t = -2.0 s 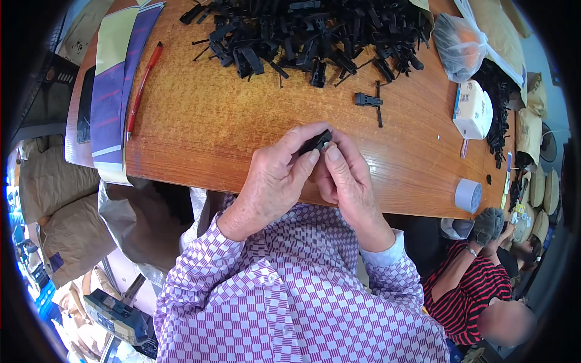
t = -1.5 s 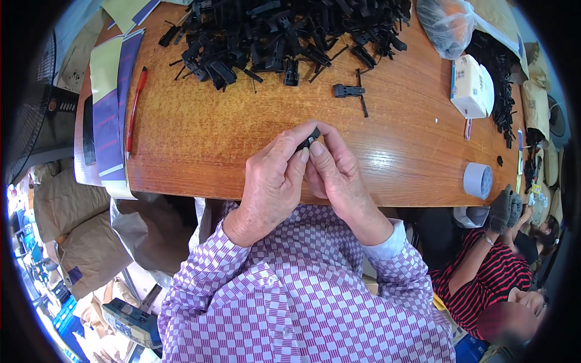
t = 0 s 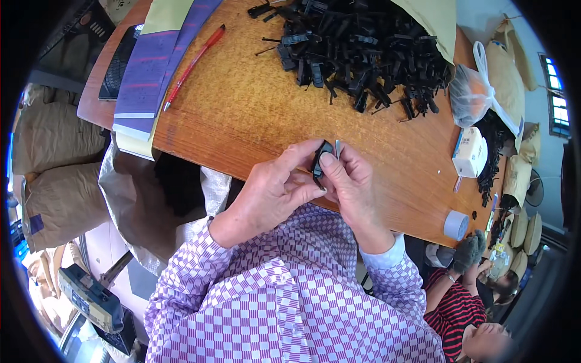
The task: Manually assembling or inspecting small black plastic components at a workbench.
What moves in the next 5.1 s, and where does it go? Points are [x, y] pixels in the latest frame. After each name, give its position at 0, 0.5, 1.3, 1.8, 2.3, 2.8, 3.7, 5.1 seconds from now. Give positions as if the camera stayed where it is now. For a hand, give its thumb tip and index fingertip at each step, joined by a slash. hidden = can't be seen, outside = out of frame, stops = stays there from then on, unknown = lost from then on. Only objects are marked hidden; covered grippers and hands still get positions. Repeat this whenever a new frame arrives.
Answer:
small metal blade tool: [339, 149] [344, 166] [356, 167] [364, 167] [367, 166] [350, 173] hidden [353, 158]
black plastic clip: [322, 160] [331, 166] [341, 164] [329, 155] [347, 179] [342, 168] [331, 185] hidden
black plastic clip: [408, 107] [408, 107] [408, 107] [408, 107] [408, 107] [408, 107] [411, 111] [353, 158]
left hand: [318, 193]/[316, 144] [330, 179]/[335, 157] [334, 173]/[350, 152] [326, 158]/[329, 134] [343, 187]/[354, 159] [339, 181]/[351, 155] [337, 155]/[338, 168] [346, 164]/[355, 147]
right hand: [325, 154]/[321, 160] [346, 170]/[335, 153] [343, 169]/[342, 152] [355, 175]/[344, 163] [357, 175]/[351, 173] [355, 176]/[343, 181] [404, 129]/[407, 121] [353, 162]/[351, 165]

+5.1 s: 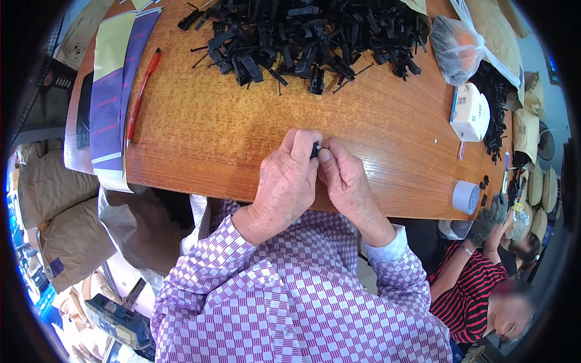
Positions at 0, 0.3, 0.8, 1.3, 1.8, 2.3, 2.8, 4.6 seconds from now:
small metal blade tool: [320, 148] [330, 146] [357, 147] [341, 148] [303, 156] [328, 125] [349, 99] [322, 157]
black plastic clip: [315, 150] [310, 144] [344, 164] [321, 161] [294, 153] [235, 165] hidden hidden
black plastic clip: [342, 68] [342, 68] [342, 68] [342, 68] [342, 68] [342, 68] [320, 91] [313, 159]
left hand: [312, 156]/[315, 137] [320, 152]/[318, 136] [334, 155]/[346, 143] [318, 173]/[328, 144] [296, 164]/[303, 136] [228, 176]/[228, 153] [204, 187]/[181, 148] [313, 168]/[319, 147]
right hand: [319, 153]/[319, 156] [333, 148]/[325, 148] [353, 157]/[339, 146] [332, 157]/[321, 147] [306, 158]/[292, 140] [312, 133]/[304, 108] [343, 108]/[342, 104] [320, 164]/[321, 160]

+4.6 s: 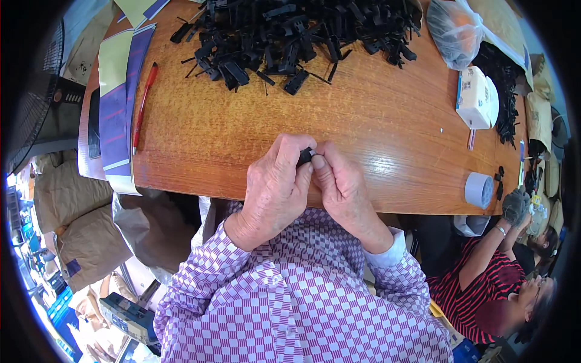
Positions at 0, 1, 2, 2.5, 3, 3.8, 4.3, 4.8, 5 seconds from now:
small metal blade tool: [313, 153] [319, 145] [324, 157] hidden hidden [331, 139] [304, 149] [313, 144] [343, 140]
black plastic clip: [305, 156] [298, 164] [320, 153] [292, 141] hidden hidden hidden hidden [283, 184]
black plastic clip: [296, 83] [296, 83] [296, 83] [296, 83] [298, 87] [305, 146] [293, 148] [283, 139] [295, 139]
left hand: [306, 165]/[308, 143] [298, 176]/[306, 145] [319, 163]/[329, 133] [292, 152]/[295, 123] [275, 134]/[276, 130] [315, 159]/[313, 125] [302, 159]/[299, 136] [299, 149]/[294, 126] [295, 139]/[301, 110]
right hand: [312, 160]/[313, 156] [305, 163]/[297, 153] [329, 160]/[313, 144] [304, 137]/[299, 127] [327, 93]/[337, 92] [331, 145]/[323, 157] [307, 154]/[305, 152] [318, 147]/[311, 140] [332, 148]/[322, 139]

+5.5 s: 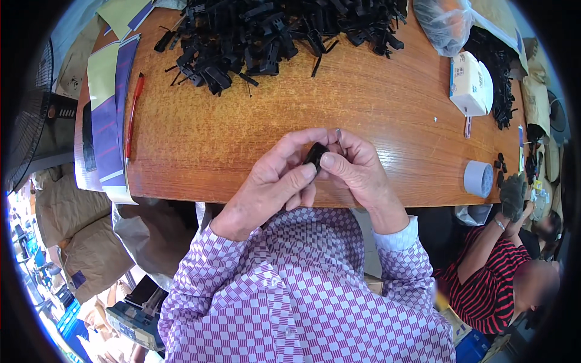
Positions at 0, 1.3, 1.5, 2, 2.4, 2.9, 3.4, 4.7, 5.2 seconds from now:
small metal blade tool: [338, 136] hidden hidden [301, 157] [306, 145] [301, 154] [306, 152] [327, 143] [316, 151]
black plastic clip: [315, 157] [181, 190] hidden hidden hidden hidden hidden hidden hidden
black plastic clip: hidden [309, 45] [319, 45] [272, 141] [275, 157] [281, 153] [296, 154] [301, 160] [315, 147]
left hand: [314, 167]/[325, 138] [192, 192]/[190, 174] [140, 219]/[130, 204] [297, 165]/[282, 114] [295, 168]/[292, 131] [292, 167]/[293, 136] [299, 164]/[300, 142] [307, 174]/[315, 140] [309, 160]/[318, 127]
right hand: [322, 159]/[311, 146] [279, 144]/[271, 119] [328, 75]/[320, 59] [301, 157]/[297, 150] [293, 161]/[299, 155] [301, 158]/[300, 161] [307, 155]/[308, 160] [314, 156]/[306, 145] [323, 152]/[308, 137]

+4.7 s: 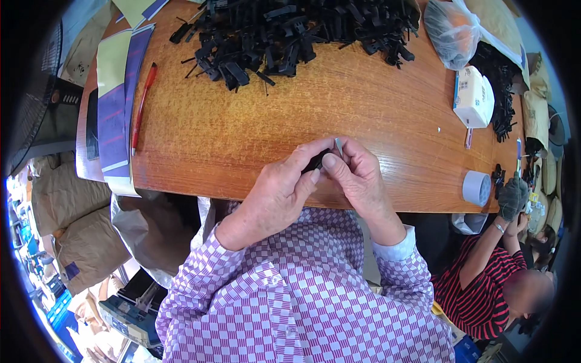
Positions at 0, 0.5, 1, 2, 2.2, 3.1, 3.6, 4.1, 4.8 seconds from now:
small metal blade tool: [339, 146] [327, 153] [350, 110] hidden hidden [325, 162] [335, 155] [344, 149] [331, 146]
black plastic clip: [317, 161] [330, 149] [298, 144] [284, 172] [294, 183] [283, 177] [278, 183] [273, 189] [278, 184]
black plastic clip: hidden hidden hidden [358, 113] [342, 163] [317, 160] [305, 150] [290, 143] [309, 168]
left hand: [318, 175]/[327, 143] [321, 161]/[331, 130] [302, 156]/[306, 127] [301, 123]/[319, 122] [316, 136]/[339, 144] [320, 175]/[320, 145] [298, 166]/[305, 142] [286, 142]/[288, 117] [308, 178]/[312, 143]
right hand: [326, 157]/[317, 147] [335, 155]/[319, 140] [348, 114]/[348, 90] [373, 127]/[376, 109] [361, 166]/[357, 149] [330, 164]/[316, 145] [308, 161]/[304, 143] [330, 159]/[324, 145] [316, 168]/[314, 161]

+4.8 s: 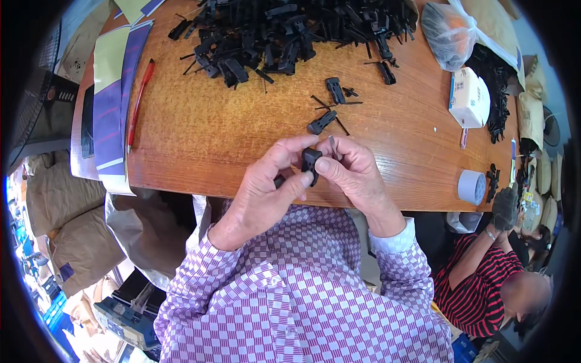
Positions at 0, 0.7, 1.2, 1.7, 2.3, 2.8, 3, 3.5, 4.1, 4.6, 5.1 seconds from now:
small metal blade tool: [332, 144] [280, 166] [301, 133] [319, 105] [297, 129] [299, 139] [308, 137] [330, 133] [306, 132] [308, 145] [317, 139]
black plastic clip: [310, 165] [272, 165] [208, 195] hidden hidden hidden hidden hidden hidden hidden hidden
black plastic clip: [321, 123] [321, 123] [321, 123] [310, 112] [284, 136] [291, 136] [306, 136] [282, 131] [288, 150] [299, 144] [310, 140]
left hand: [308, 176]/[313, 141] [278, 174]/[273, 152] [214, 193]/[205, 180] [209, 187]/[193, 160] [290, 151]/[285, 119] [292, 147]/[297, 120] [297, 148]/[305, 123] [280, 133]/[280, 107] [294, 165]/[296, 129] [307, 158]/[305, 137] [313, 149]/[312, 130]
right hand: [317, 165]/[315, 158] [283, 168]/[281, 166] [278, 178]/[277, 158] [309, 123]/[313, 112] [296, 133]/[287, 133] [301, 142]/[298, 125] [306, 141]/[301, 124] [317, 144]/[309, 132] [296, 146]/[296, 143] [313, 148]/[307, 153] [319, 146]/[314, 146]

